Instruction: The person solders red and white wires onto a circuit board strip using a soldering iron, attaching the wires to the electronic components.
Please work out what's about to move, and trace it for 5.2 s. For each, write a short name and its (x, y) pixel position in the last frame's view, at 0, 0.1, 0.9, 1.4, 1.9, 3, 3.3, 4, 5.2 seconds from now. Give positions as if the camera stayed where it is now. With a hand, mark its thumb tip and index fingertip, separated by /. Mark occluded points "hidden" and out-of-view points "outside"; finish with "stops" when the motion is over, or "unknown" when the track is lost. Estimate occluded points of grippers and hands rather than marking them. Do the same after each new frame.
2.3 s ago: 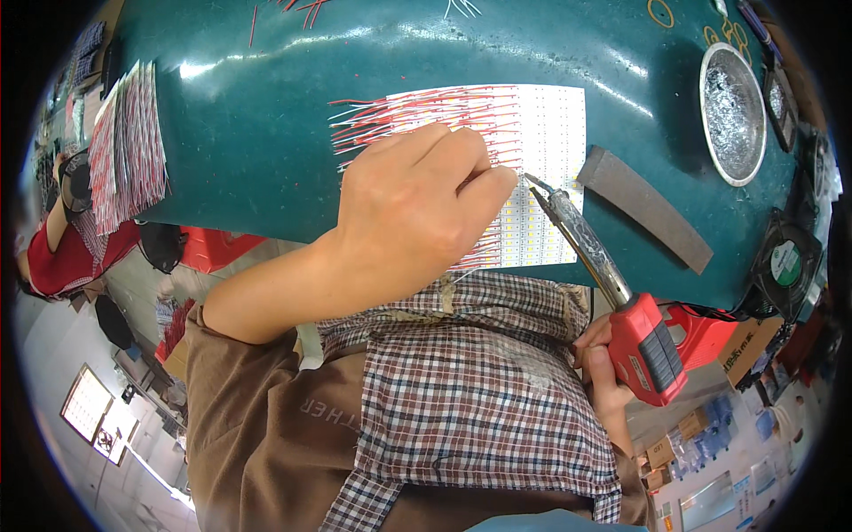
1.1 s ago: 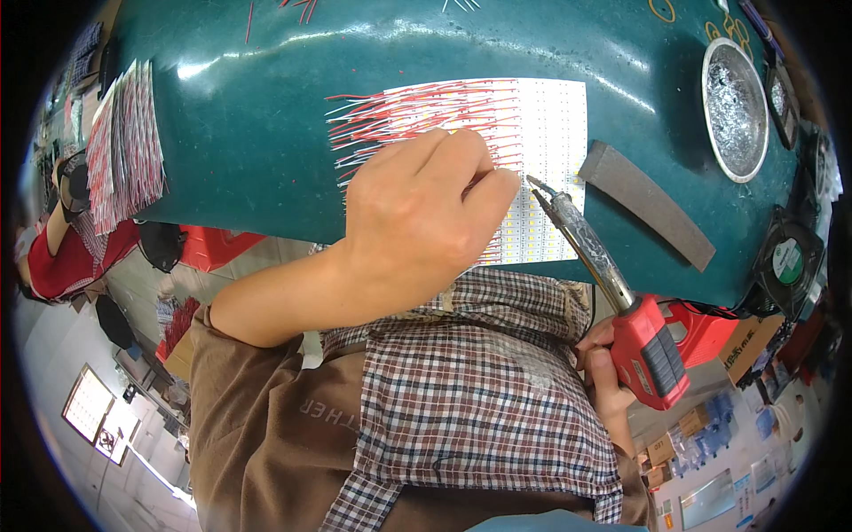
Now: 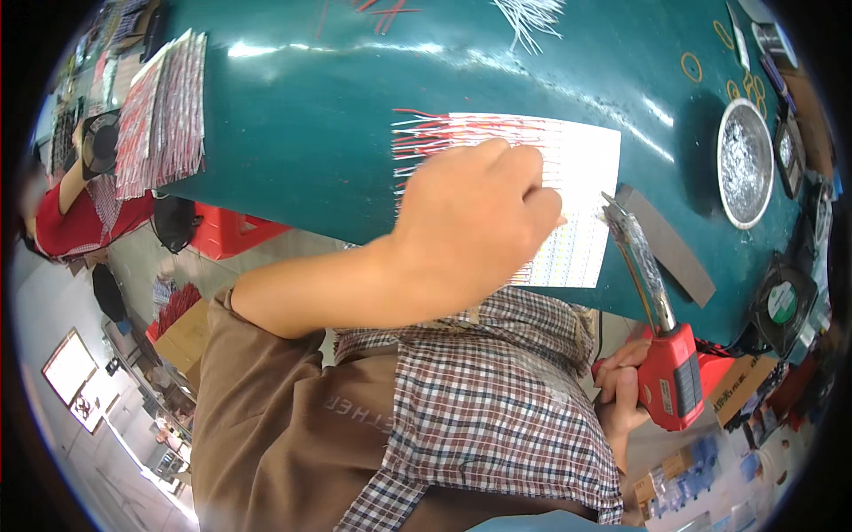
red soldering gun: (664, 338) (672, 337) (664, 340) (645, 353) (631, 347) (646, 353) stops
short red wire: (395, 12) (395, 12) (431, 28) (552, 224) (552, 217) (557, 237) (563, 237) (557, 226) hidden
left hand: (530, 208)/(530, 196) (504, 133)/(485, 119) (419, 39)/(408, 23) (511, 229)/(538, 220) (513, 221)/(534, 214) (502, 232)/(538, 217) (514, 239)/(550, 221) (511, 232)/(546, 221) (508, 233)/(548, 223)
right hand: (624, 368)/(620, 363) (628, 368)/(628, 360) (625, 367)/(619, 363) (601, 379)/(608, 365) (591, 375)/(593, 364) (604, 380)/(607, 372) (599, 384)/(608, 363) stops

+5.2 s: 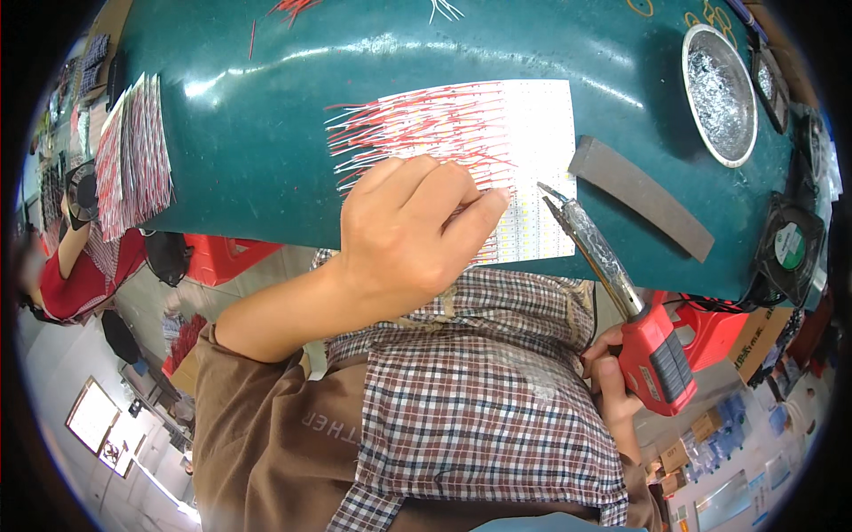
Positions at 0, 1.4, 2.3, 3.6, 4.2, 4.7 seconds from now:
left hand: (466, 213)/(503, 193) (465, 211)/(500, 194) (487, 211)/(501, 200) (483, 215)/(493, 210) stops
right hand: (597, 361)/(605, 339) (600, 359)/(604, 346) (592, 365)/(597, 350) (595, 365)/(592, 353) (590, 366)/(596, 362) (603, 365)/(604, 362)

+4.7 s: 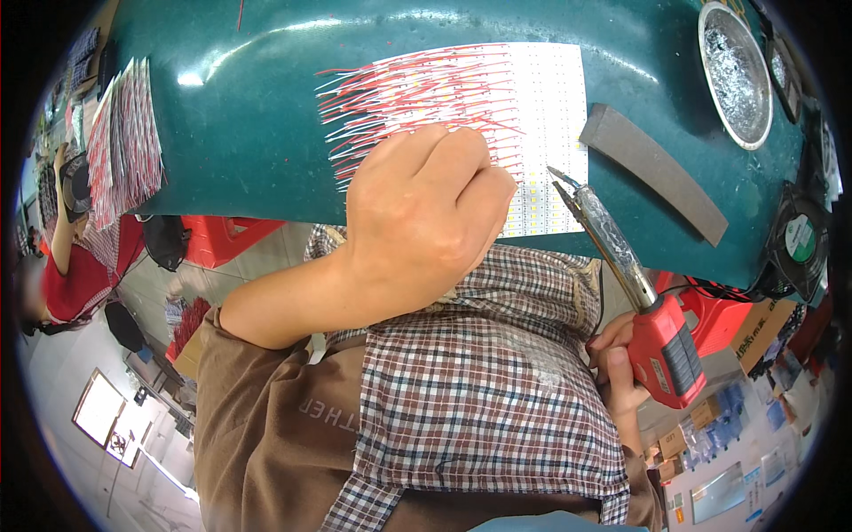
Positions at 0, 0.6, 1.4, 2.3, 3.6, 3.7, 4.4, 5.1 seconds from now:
red soldering gun: (652, 315) (659, 314) (686, 310) (682, 314) (633, 313) (634, 315) (688, 298) (683, 286)
left hand: (483, 186)/(494, 182) (481, 117)/(479, 106) (507, 118)/(509, 105) (487, 171)/(507, 165) (495, 190)/(500, 191) (493, 190)/(502, 192) (488, 183)/(492, 178) outside
right hand: (610, 350)/(611, 347) (619, 347)/(616, 342) (646, 344)/(635, 342) (646, 349)/(630, 346) (594, 355)/(599, 344) (596, 354)/(599, 347) (641, 336)/(641, 327) (645, 325)/(642, 318)

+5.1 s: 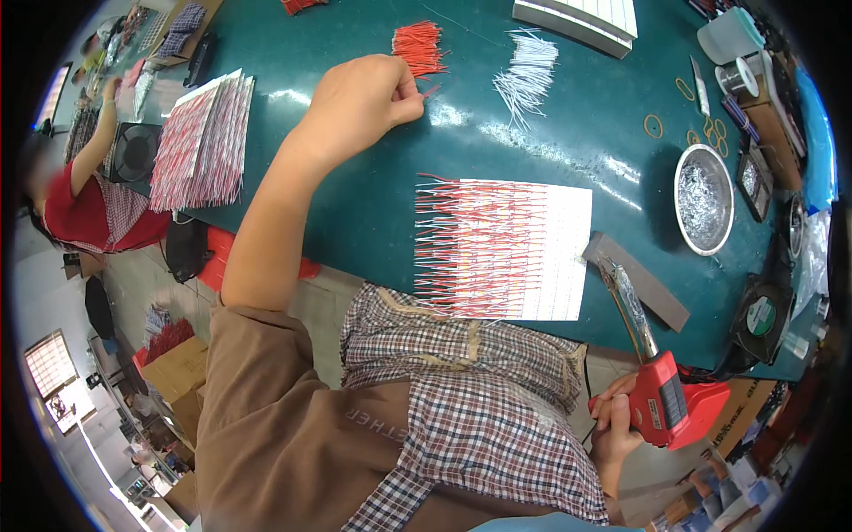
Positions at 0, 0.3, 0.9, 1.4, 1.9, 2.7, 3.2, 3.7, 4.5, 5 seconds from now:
red soldering gun: (651, 363) (648, 366) (621, 395) (610, 390) (620, 391) (613, 395) (612, 395) (619, 394) (620, 392) (630, 372)
short red wire: (429, 92) (439, 98) (536, 293) (537, 289) hidden hidden hidden hidden hidden hidden
left hand: (412, 100)/(399, 91) (423, 109)/(419, 101) (506, 299)/(525, 294) (507, 298)/(527, 292) (503, 299)/(525, 293) (500, 304)/(524, 296) (502, 302)/(526, 295) (501, 302)/(525, 295) (503, 302)/(524, 294) (512, 308)/(523, 302)
right hand: (619, 394)/(617, 390) (614, 396)/(616, 391) (586, 423)/(588, 411) (577, 421)/(578, 412) (583, 419)/(585, 416) (578, 427)/(582, 420) (577, 425)/(579, 414) (585, 422)/(585, 411) (585, 422)/(586, 415) (598, 401)/(599, 399)

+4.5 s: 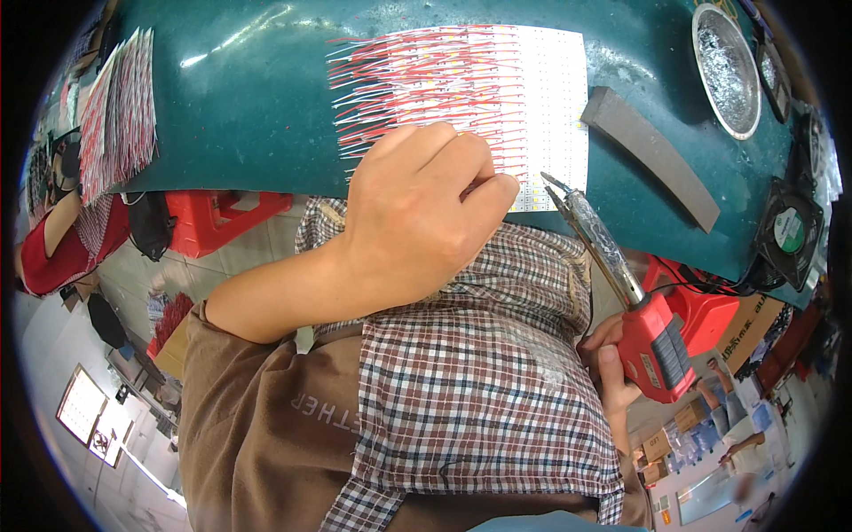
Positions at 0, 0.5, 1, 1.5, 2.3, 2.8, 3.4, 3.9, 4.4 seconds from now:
red soldering gun: (642, 311) (652, 285) (748, 264) (799, 297) (798, 254) (801, 258) (826, 277) (795, 234) (793, 253)
left hand: (479, 196)/(506, 182) (493, 203)/(506, 193) (493, 192)/(515, 178) (494, 190)/(515, 172) (488, 189)/(514, 173) (487, 183)/(509, 172) (490, 153)/(505, 139) outside outside
right hand: (601, 349)/(601, 338) (615, 321)/(616, 317) (709, 291)/(698, 290) (758, 286)/(760, 274) (753, 273)/(760, 254) (755, 274)/(763, 256) (783, 280)/(789, 255) (758, 258)/(763, 243) (750, 279)/(759, 261)

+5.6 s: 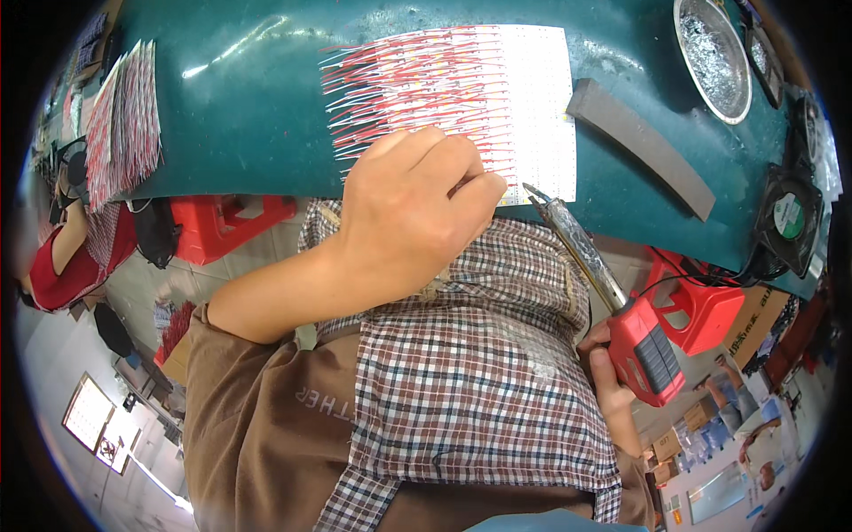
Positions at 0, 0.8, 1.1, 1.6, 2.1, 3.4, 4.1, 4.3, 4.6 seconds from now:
red soldering gun: (628, 317) (636, 314) (635, 313) (633, 317) (624, 309) (634, 299) (637, 302) (637, 311) (623, 314)
short red wire: hidden hidden hidden hidden hidden outside outside (471, 124) (510, 198)
left hand: (476, 196)/(492, 185) (472, 196)/(493, 186) (471, 195)/(493, 185) (475, 204)/(495, 191) (474, 200)/(498, 188) outside (338, 14)/(328, 9) (442, 125)/(445, 108) (479, 206)/(491, 199)

